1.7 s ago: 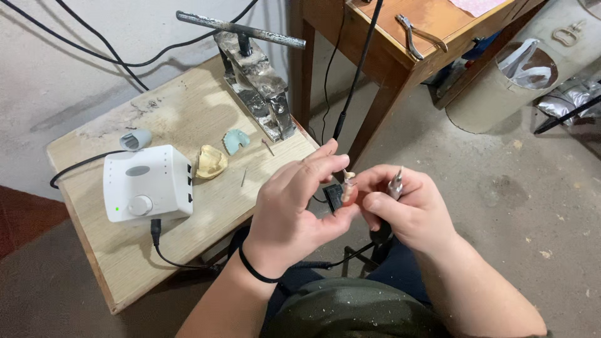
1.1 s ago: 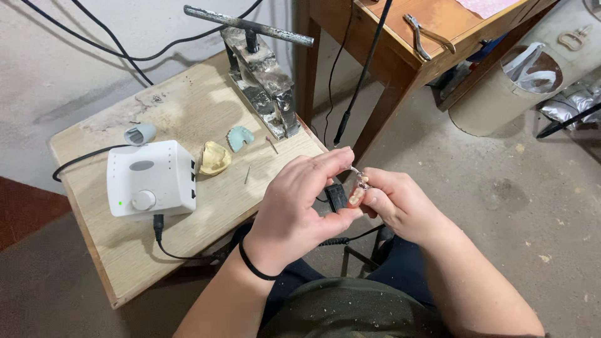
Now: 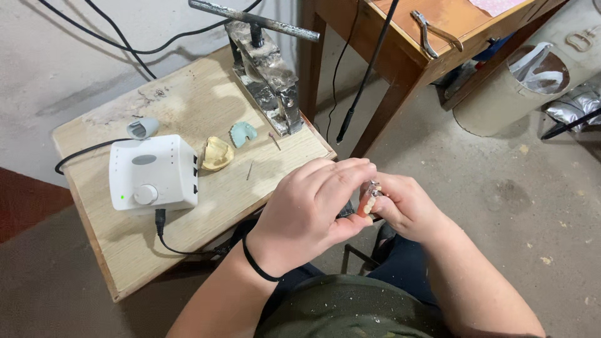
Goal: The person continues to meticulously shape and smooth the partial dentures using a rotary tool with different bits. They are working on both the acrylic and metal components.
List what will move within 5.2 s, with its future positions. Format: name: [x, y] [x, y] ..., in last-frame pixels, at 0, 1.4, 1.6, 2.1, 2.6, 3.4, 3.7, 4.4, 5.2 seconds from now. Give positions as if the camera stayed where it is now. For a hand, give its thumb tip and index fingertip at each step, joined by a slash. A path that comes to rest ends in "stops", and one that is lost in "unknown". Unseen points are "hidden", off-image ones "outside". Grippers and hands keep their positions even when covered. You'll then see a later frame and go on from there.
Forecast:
partial denture with metal frame: [369, 197] [365, 200] [366, 198] [355, 188] [377, 254] [369, 205] [354, 185] [371, 228] [381, 227]
rotary tool handpiece: hidden hidden hidden [372, 187] [377, 198] [375, 181] [379, 184] [386, 166] [377, 159]
small-tipped rotary bit: hidden hidden hidden hidden [352, 163] [354, 161] [372, 147] [419, 111] [398, 99]
left hand: [365, 204]/[371, 169] [364, 210]/[368, 174] [362, 200]/[367, 170] [355, 199]/[351, 159] [369, 270]/[380, 231] [365, 215]/[367, 189] [355, 209]/[347, 157] [368, 255]/[379, 208] [379, 258]/[391, 203]
right hand: [376, 204]/[364, 210] [370, 207]/[361, 211] [367, 201]/[361, 206] [365, 190]/[372, 184] [367, 189]/[382, 125] [368, 183]/[359, 140] [366, 192]/[356, 193] [403, 124]/[381, 136] [377, 144]/[364, 152]

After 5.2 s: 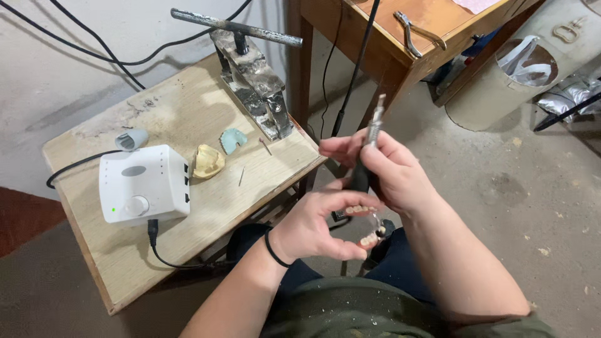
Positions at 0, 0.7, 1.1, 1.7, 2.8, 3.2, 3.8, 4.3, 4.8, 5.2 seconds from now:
partial denture with metal frame: [370, 227] [344, 192] [347, 194] [348, 199] [351, 205] stops
rotary tool handpiece: [364, 160] [360, 187] [360, 188] hidden hidden hidden hidden hidden hidden hidden
left hand: [369, 258]/[379, 202] [346, 205]/[342, 161] [343, 203]/[347, 163] [344, 198]/[353, 170] [352, 209]/[358, 174] stops
right hand: [363, 145]/[351, 153] [345, 193]/[341, 203] [351, 199]/[345, 205] [356, 204]/[347, 210] [359, 210]/[350, 215] [356, 209]/[350, 216] [356, 213]/[352, 214] [358, 215]/[351, 215] [355, 212]/[348, 219] [352, 210]/[349, 215]

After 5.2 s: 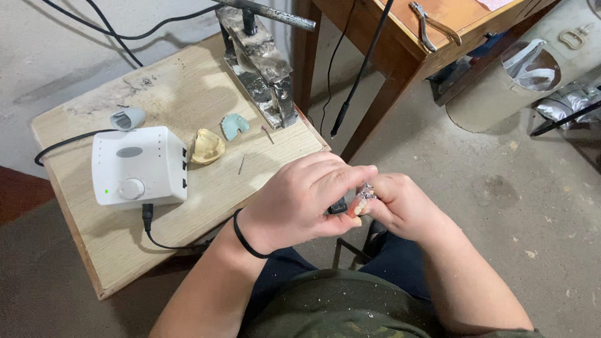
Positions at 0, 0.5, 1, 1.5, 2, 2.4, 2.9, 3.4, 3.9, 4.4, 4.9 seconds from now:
partial denture with metal frame: [361, 201] [357, 201] [360, 204] [359, 204] [360, 204] [356, 205] [355, 203] [355, 189] [362, 173] [339, 171] [273, 160]
rotary tool handpiece: hidden hidden hidden hidden hidden hidden hidden [384, 199] [387, 198] [376, 199] [339, 197]
small-tipped rotary bit: hidden hidden hidden hidden hidden hidden hidden [389, 174] [402, 164] [378, 152] [334, 145]
left hand: [364, 207]/[371, 171] [359, 208]/[370, 171] [364, 214]/[372, 174] [362, 209]/[371, 173] [361, 204]/[370, 171] [359, 208]/[368, 174] [357, 204]/[365, 172] [357, 194]/[358, 160] [367, 196]/[347, 151] [339, 191]/[326, 151] [288, 171]/[266, 147]
right hand: [359, 206]/[355, 210] [359, 207]/[355, 205] [361, 210]/[354, 208] [361, 207]/[357, 213] [360, 206]/[353, 213] [358, 207]/[352, 216] [359, 209]/[349, 214] [365, 196]/[354, 174] [363, 192]/[365, 193] [345, 184]/[346, 177] [314, 173]/[314, 164]

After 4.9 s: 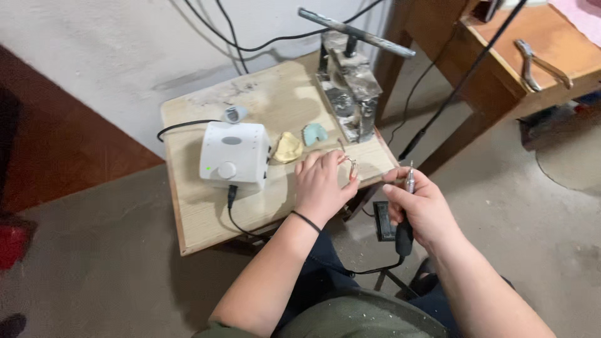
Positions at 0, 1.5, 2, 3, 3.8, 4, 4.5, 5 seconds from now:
rotary tool handpiece: [406, 216] [394, 205] [366, 176] [388, 228] [420, 217] [425, 212] [435, 204] [436, 207]
small-tipped rotary bit: [411, 164] [400, 132] [371, 104] [377, 190] [351, 165] [345, 160] [330, 146] [330, 146]
left hand: [358, 180]/[342, 154] [261, 158]/[259, 133] [380, 211]/[330, 148] [430, 259]/[409, 264] [362, 132]/[361, 129] [343, 139]/[337, 134] [315, 158]/[315, 163] [319, 160]/[312, 159]
right hand: [385, 187]/[386, 179] [368, 172]/[367, 155] [355, 155]/[354, 123] [367, 257]/[369, 246] [406, 247]/[412, 244] [424, 230]/[408, 241] [421, 227]/[410, 212] [415, 230]/[411, 217]

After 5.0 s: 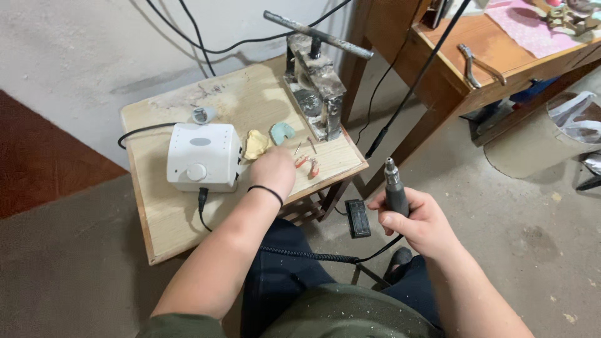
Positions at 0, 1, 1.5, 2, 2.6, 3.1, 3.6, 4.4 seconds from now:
rotary tool handpiece: [396, 195] [393, 195] [390, 194] [390, 202] [391, 198] [404, 198] [413, 194] [392, 196]
thin metal rotary bit: hidden [288, 166] [310, 145] [376, 169] hidden hidden [422, 146] [398, 148]
left hand: [288, 163]/[281, 163] [288, 167]/[283, 162] [309, 150]/[308, 129] [374, 160]/[365, 161] [382, 165]/[378, 158] [408, 176]/[397, 155] [233, 166]/[229, 135] [301, 168]/[298, 151]
right hand: [380, 218]/[376, 207] [375, 217]/[376, 205] [372, 213]/[373, 182] [371, 220]/[374, 194] [388, 204]/[394, 193] [412, 178]/[382, 204] [419, 186]/[393, 169] [379, 193]/[376, 173]

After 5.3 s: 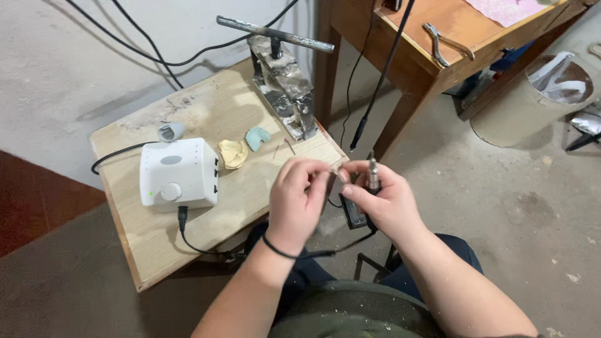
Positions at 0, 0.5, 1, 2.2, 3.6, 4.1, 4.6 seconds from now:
partial denture with metal frame: [336, 174] [376, 184] [383, 185] [370, 179] [343, 195] stops
rotary tool handpiece: [373, 191] [418, 194] [424, 192] [409, 188] [429, 178] [427, 180] [422, 181]
thin metal rotary bit: [372, 153] [442, 170] [451, 172] [435, 148] [361, 184] [360, 186] [358, 191]
left hand: [324, 169]/[328, 166] [370, 191]/[363, 187] [368, 192]/[373, 186] [371, 204]/[364, 168] [361, 229]/[354, 173] stops
right hand: [341, 189]/[346, 167] [382, 192]/[386, 174] [388, 194]/[387, 180] [379, 185]/[384, 179] [357, 195]/[407, 189] [358, 199]/[404, 190] [358, 205]/[396, 190]

